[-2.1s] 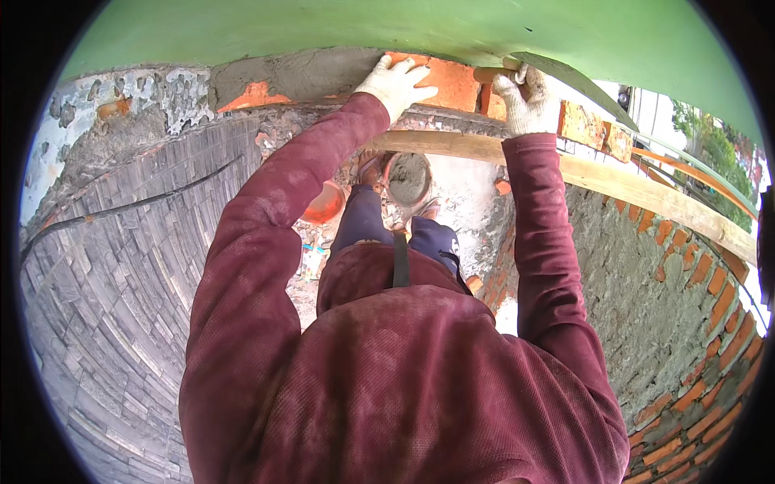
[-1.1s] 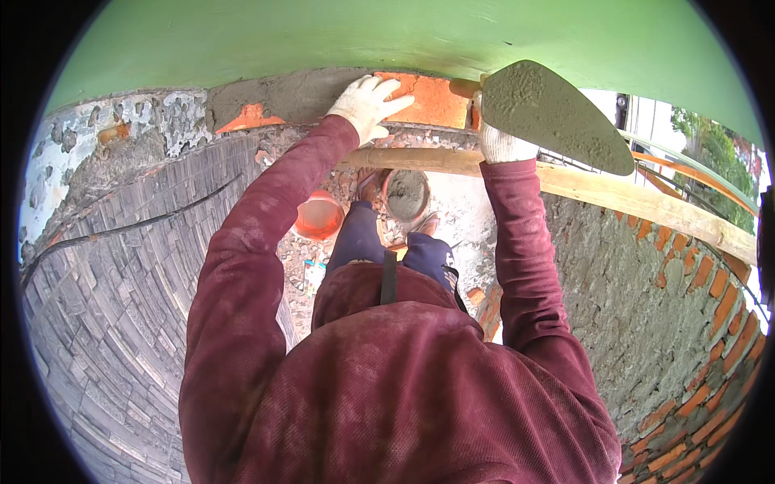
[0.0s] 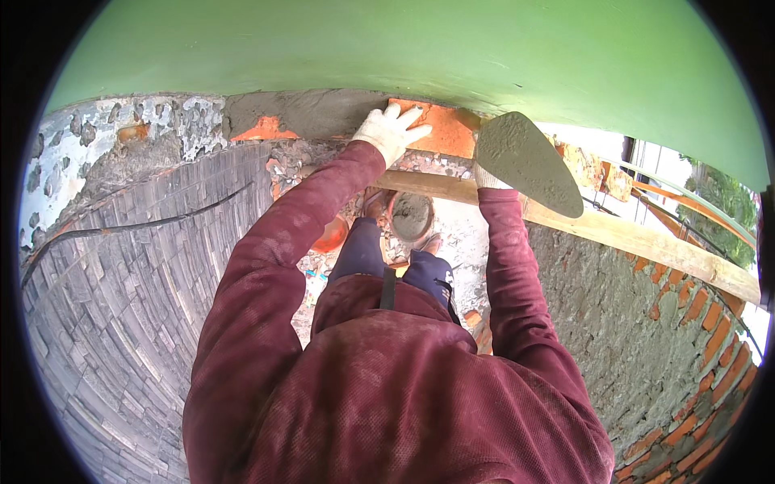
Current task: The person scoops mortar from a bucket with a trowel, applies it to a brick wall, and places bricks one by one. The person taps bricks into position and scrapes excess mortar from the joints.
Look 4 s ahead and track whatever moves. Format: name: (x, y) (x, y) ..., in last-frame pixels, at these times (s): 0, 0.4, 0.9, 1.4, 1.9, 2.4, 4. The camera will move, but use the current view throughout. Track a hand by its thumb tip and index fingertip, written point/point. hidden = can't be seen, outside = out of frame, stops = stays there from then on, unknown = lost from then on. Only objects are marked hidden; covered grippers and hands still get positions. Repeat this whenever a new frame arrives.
steel trowel with wooden handle: (521, 160) (586, 191) (450, 172) (371, 131) (450, 214) (423, 204) (400, 203)
reddish mortar bucket: (411, 215) (411, 215) (411, 215) (411, 215) (411, 215) (411, 215) (385, 202)
left hand: (400, 139)/(426, 125) (376, 107)/(374, 73) (326, 228)/(323, 218) (350, 252)/(346, 243) (433, 298)/(408, 289) (427, 274)/(407, 266) (364, 216)/(365, 213)
right hand: (469, 130)/(477, 122) (530, 216)/(532, 204) (497, 219)/(503, 192) (381, 166)/(387, 147) (472, 223)/(472, 216) (437, 215)/(439, 208) (414, 218)/(414, 212)

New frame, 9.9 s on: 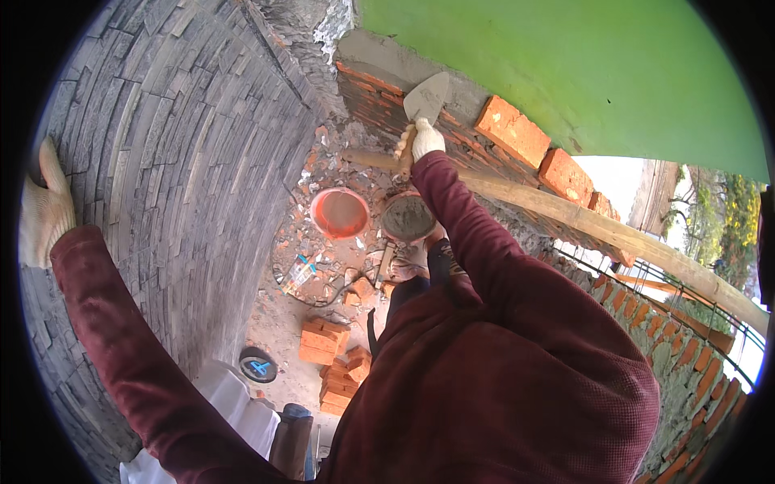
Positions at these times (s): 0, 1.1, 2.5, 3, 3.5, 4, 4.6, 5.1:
steel trowel with wooden handle: (424, 103) (438, 207) (447, 238) (453, 70) (442, 88) (446, 77) (420, 249) (453, 290)
right hand: (419, 118)/(409, 128) (448, 226)/(453, 220) (472, 261)/(468, 255) (463, 107)/(469, 96) (450, 97)/(464, 112) (467, 98)/(472, 92) (449, 254)/(453, 248) (474, 304)/(478, 301)

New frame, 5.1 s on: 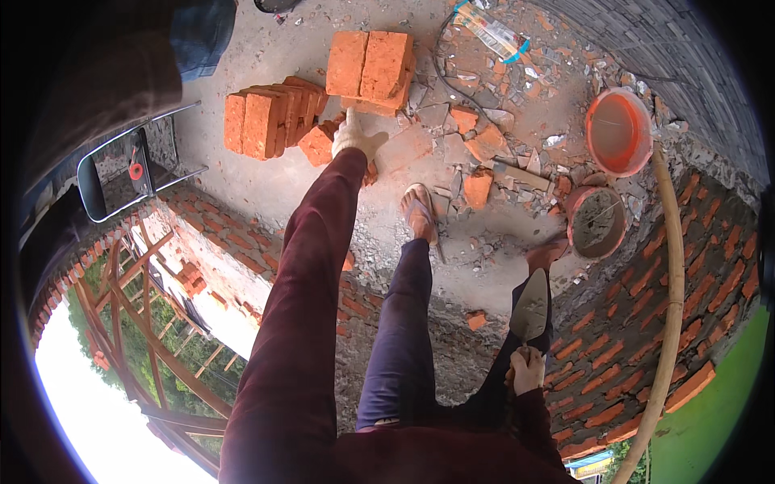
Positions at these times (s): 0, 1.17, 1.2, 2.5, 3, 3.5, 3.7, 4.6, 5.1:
steel trowel with wooden handle: (529, 312) (618, 249) (629, 256) (663, 480) (658, 468) (679, 450) (697, 448) hidden hidden
full-size orange brick: (386, 67) (462, 265) (473, 294) hidden (735, 316) (735, 318) (734, 320) stops
left hand: (387, 136)/(351, 108) (450, 221)/(453, 225) (468, 256)/(468, 257) unknown
right hand: (518, 351)/(518, 353) (561, 341)/(578, 296) (569, 358)/(588, 309) outside outside/(632, 483) (651, 474)/(650, 470) (666, 471)/(673, 460) (729, 361)/(731, 354) (729, 376)/(732, 368)

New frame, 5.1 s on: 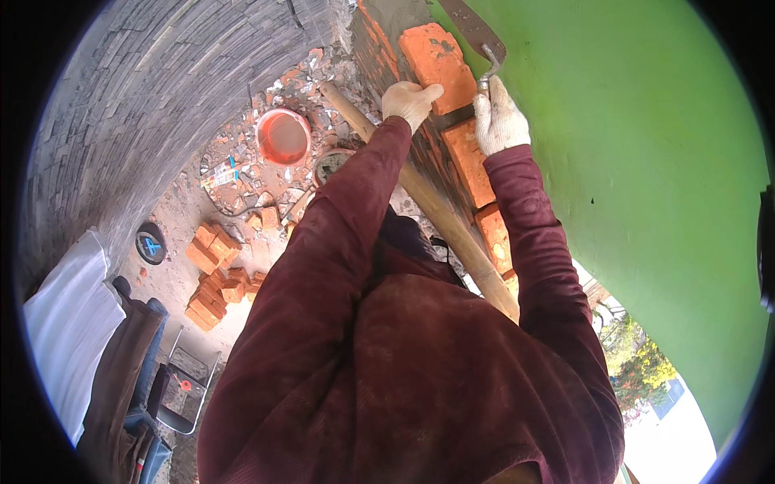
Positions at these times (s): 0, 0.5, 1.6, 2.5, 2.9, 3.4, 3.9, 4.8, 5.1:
steel trowel with wooden handle: (477, 34) (461, 53) (414, 113) (421, 194) (371, 197) (326, 244) (326, 286) (333, 285) (334, 286)
left hand: (438, 91)/(427, 103) (439, 90)/(427, 99) (245, 241)/(248, 245) (262, 256)/(264, 253) (326, 299)/(316, 286) (300, 328)/(299, 325) (240, 325)/(226, 319) (240, 297)/(221, 289) (236, 288)/(232, 284)
right hand: (477, 97)/(486, 81) (469, 99)/(477, 89) (394, 124)/(404, 121) (408, 205)/(419, 199) (378, 226)/(383, 224) (343, 267)/(347, 265) (335, 308)/(340, 308) stops

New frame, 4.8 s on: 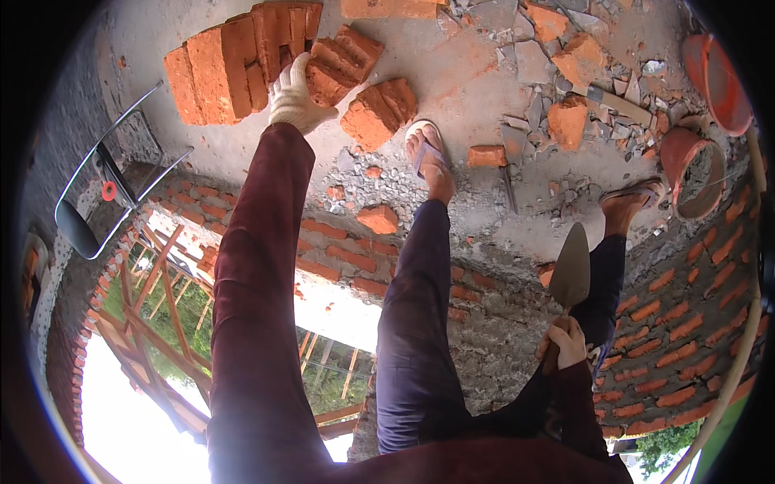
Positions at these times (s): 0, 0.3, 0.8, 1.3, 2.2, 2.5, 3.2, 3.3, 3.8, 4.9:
steel trowel with wooden handle: (569, 273) (565, 270) (563, 262) (566, 266) (583, 257) (686, 283) hidden hidden hidden hidden
orange half brick: (326, 81) (327, 77) (318, 87) (335, 75) (339, 68) (643, 297) hidden hidden hidden hidden
left hand: (334, 97)/(306, 49) (345, 74)/(338, 59) (342, 98)/(290, 65) (353, 93)/(292, 77) (351, 86)/(313, 45) (651, 274)/(630, 230) unknown
right hand: (554, 326)/(554, 324) (551, 323)/(551, 321) (551, 316)/(551, 314) (554, 320)/(554, 316) (555, 322)/(557, 313) (608, 375)/(642, 325) unknown

